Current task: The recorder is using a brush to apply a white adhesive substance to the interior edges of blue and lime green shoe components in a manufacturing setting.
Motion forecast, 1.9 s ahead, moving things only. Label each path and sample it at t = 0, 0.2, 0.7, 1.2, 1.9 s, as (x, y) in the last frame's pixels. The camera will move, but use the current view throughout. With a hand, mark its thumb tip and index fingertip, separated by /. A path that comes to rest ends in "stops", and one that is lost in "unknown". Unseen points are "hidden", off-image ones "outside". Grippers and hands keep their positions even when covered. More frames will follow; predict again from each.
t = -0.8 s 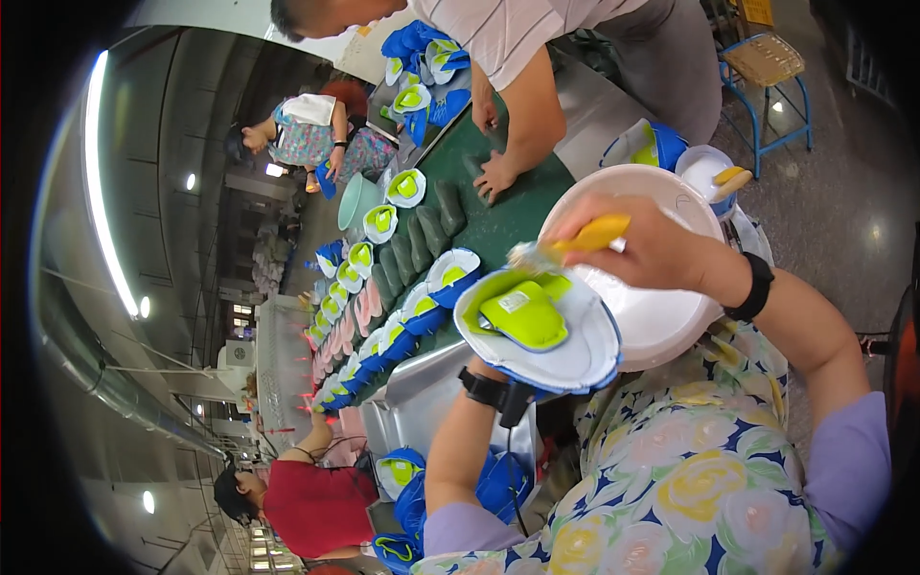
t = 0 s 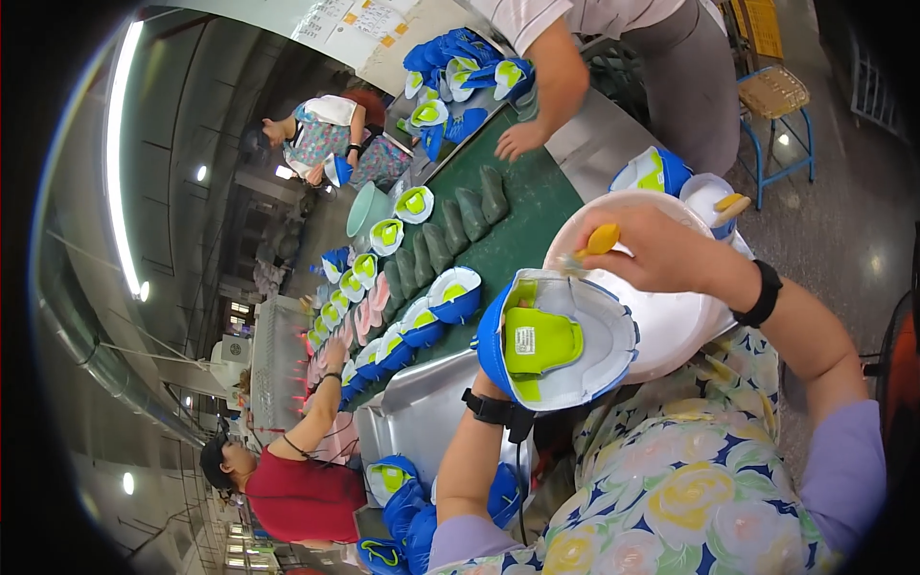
blue and lime green shoe upper: (555, 341) (557, 322) (481, 276) (462, 282) (462, 282)
yellow-handled glue brush: (589, 249) (604, 273) (628, 277) (637, 259) (623, 289)
left hand: (505, 308)/(532, 288) (490, 294)/(531, 281) (476, 289)/(479, 281) (487, 305)/(479, 298) (518, 359)/(509, 343)
right hand: (593, 271)/(593, 254) (603, 288)/(596, 280) (629, 287)/(629, 274) (634, 263)/(637, 257) (625, 297)/(626, 285)

